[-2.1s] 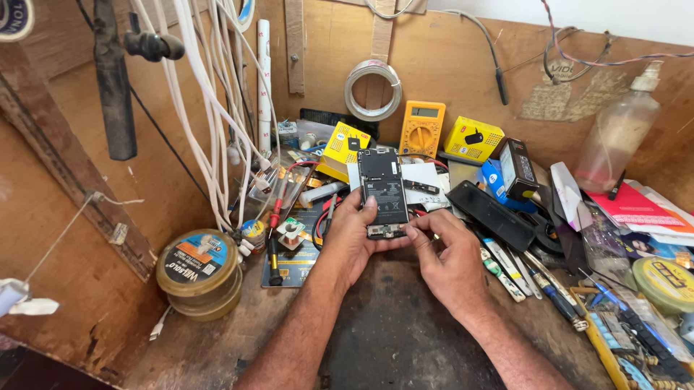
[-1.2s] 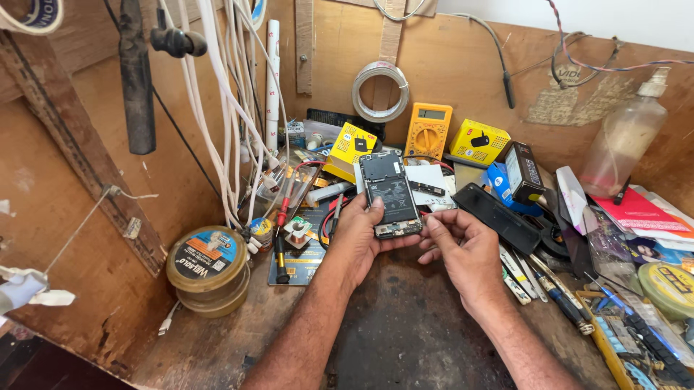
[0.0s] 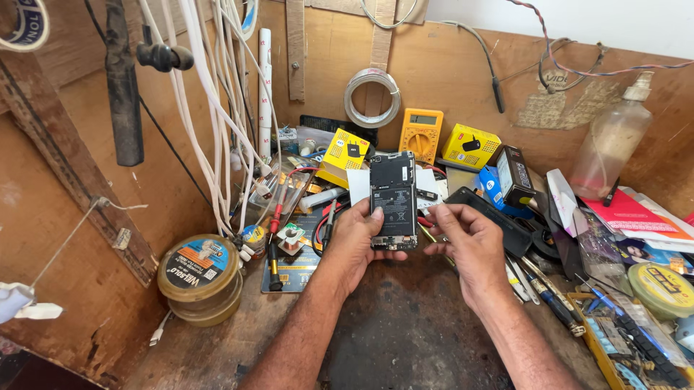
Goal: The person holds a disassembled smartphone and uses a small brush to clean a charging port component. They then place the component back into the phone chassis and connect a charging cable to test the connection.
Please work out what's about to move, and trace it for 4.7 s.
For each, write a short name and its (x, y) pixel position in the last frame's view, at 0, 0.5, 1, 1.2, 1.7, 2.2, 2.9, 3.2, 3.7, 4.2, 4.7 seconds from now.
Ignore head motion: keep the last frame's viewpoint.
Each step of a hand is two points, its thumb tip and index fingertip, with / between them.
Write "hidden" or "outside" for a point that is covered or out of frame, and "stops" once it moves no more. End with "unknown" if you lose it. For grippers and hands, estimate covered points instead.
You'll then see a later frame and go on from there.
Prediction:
opened black smartphone: (394, 200) (398, 205) (401, 209) (404, 212) (405, 213) (397, 208) (392, 203) (391, 204) (390, 204) (390, 203) (383, 203)
small charging port board: (403, 241) (410, 245) (411, 250) (411, 255) (412, 256) (409, 246) (408, 240) (406, 240) (406, 239) stops
left hand: (380, 207)/(397, 203) (387, 210)/(400, 208) (391, 215)/(403, 212) (394, 218)/(405, 215) (395, 220)/(406, 215) (375, 205)/(399, 209) (367, 201)/(393, 204) (368, 201)/(394, 205) (367, 201)/(392, 207) (368, 201)/(393, 204) (379, 212)/(387, 202)
right hand: (442, 210)/(431, 212) (427, 222)/(421, 221) (428, 212)/(427, 230) (433, 204)/(430, 231) (434, 205)/(430, 230) (421, 230)/(418, 221) (423, 229)/(418, 217) (420, 231)/(415, 218) (421, 231)/(415, 218) (420, 231)/(416, 218) (428, 223)/(421, 218)

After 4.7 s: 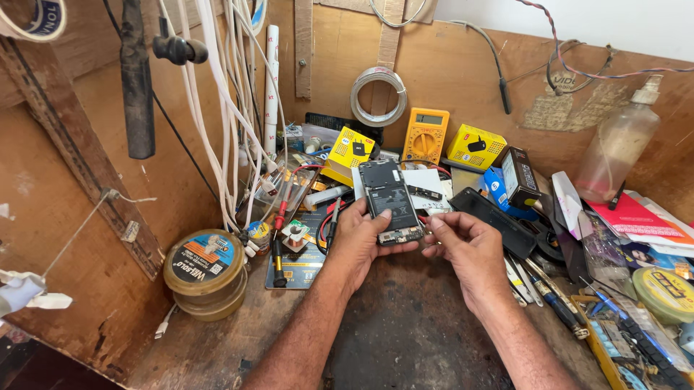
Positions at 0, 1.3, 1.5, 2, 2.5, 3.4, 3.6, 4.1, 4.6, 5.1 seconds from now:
right hand: (435, 222)/(428, 218) (428, 229)/(416, 232) stops

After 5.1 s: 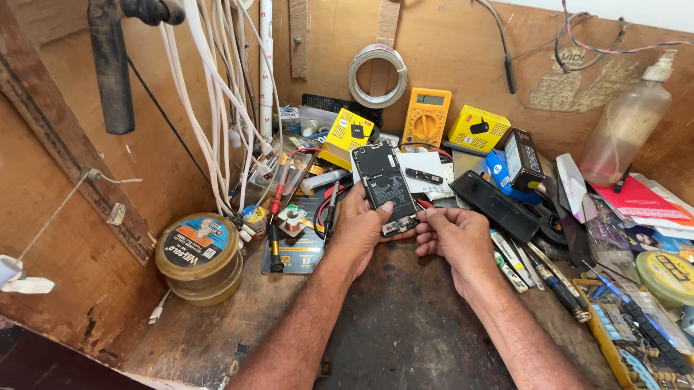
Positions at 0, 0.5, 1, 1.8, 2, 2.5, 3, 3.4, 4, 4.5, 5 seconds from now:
opened black smartphone: (385, 188) (378, 188) (388, 192) (392, 194) (392, 194) (390, 195) (389, 195) (386, 191) (369, 177) stops
small charging port board: (407, 222) (402, 219) (404, 230) (408, 234) (409, 234) (407, 232) (424, 207) (444, 191) (442, 213) (442, 202) (427, 208)
left hand: (391, 203)/(391, 181) (385, 200)/(384, 181) (392, 208)/(390, 184) (397, 213)/(395, 189) (398, 213)/(396, 188) (394, 211)/(394, 189) (393, 208)/(397, 187) (387, 205)/(390, 182) (381, 179)/(367, 165) (363, 179)/(352, 153) (413, 201)/(418, 201)
right hand: (430, 209)/(419, 219) (415, 218)/(416, 211) (397, 248)/(404, 226) (396, 249)/(411, 236) (398, 248)/(411, 236) (400, 243)/(407, 231) (423, 214)/(432, 210) (444, 196)/(444, 189) (456, 198)/(452, 197) (458, 193)/(454, 199) (445, 199)/(437, 207)

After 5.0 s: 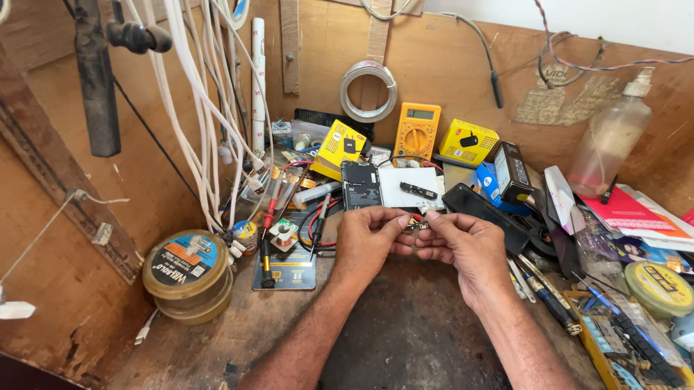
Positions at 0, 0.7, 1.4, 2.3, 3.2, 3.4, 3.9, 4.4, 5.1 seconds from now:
small charging port board: (418, 223) (410, 223) (406, 226) (410, 228) (411, 229) (408, 229) (406, 232) (411, 230) (403, 226)
left hand: (404, 217)/(409, 216) (396, 216)/(402, 209) (395, 218)/(401, 213) (402, 215)/(401, 233) (399, 217)/(402, 231) (396, 216)/(401, 231) (398, 216)/(405, 225) (405, 236)/(405, 212) (403, 233)/(407, 215)
right hand: (435, 214)/(428, 223) (428, 221)/(422, 228) (418, 228)/(414, 226) (425, 222)/(420, 233) (433, 216)/(422, 226) (427, 223)/(421, 224) (422, 225)/(417, 224) (423, 223)/(415, 214) (415, 233)/(409, 226)

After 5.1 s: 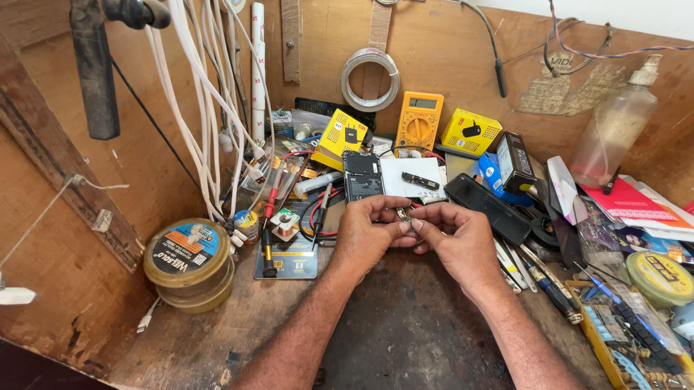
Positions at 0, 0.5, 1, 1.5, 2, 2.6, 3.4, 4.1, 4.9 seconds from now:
left hand: (406, 223)/(410, 205) (394, 207)/(406, 207) (395, 209)/(405, 206) (394, 207)/(403, 204) (397, 202)/(404, 206) (397, 202)/(404, 208) (397, 218)/(404, 194) (398, 217)/(403, 196) (391, 196)/(396, 193)
right hand: (417, 223)/(412, 216) (421, 219)/(416, 214) (426, 214)/(419, 208) (426, 212)/(419, 211) (425, 214)/(420, 210) (425, 213)/(421, 208) (421, 220)/(418, 210) (422, 221)/(417, 211) (427, 212)/(426, 213)

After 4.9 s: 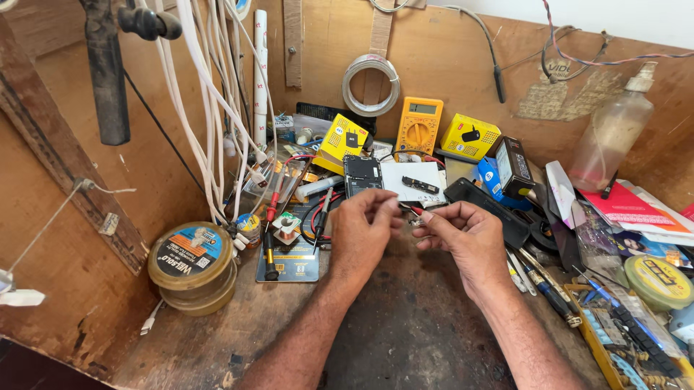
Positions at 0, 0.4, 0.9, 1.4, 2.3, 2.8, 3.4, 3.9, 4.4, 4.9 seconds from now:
opened black smartphone: (363, 181) (374, 189) (377, 189) (371, 189) stops
small charging port board: (413, 218) (423, 216) (424, 212) (413, 221) hidden hidden (421, 230) (421, 235) (425, 235) (422, 243)
white and green toothbrush: (516, 280) (516, 280) (516, 280) (516, 280) (516, 280) (488, 247) (507, 219) (447, 229) (445, 230) (435, 236)
left hand: (393, 199)/(398, 196) (369, 195)/(359, 173) (376, 195)/(372, 172) (410, 204)/(410, 205) (427, 255)/(415, 242) (431, 233)/(429, 227) (417, 242)/(424, 226) (420, 240)/(427, 228) stops
right hand: (429, 216)/(428, 216) (426, 219)/(421, 209) (425, 225)/(421, 202) (425, 221)/(424, 199) (502, 229)/(502, 224) (486, 259)/(497, 248) (524, 230)/(521, 226) (458, 254)/(445, 223) (461, 255)/(444, 223) (451, 259)/(434, 231)

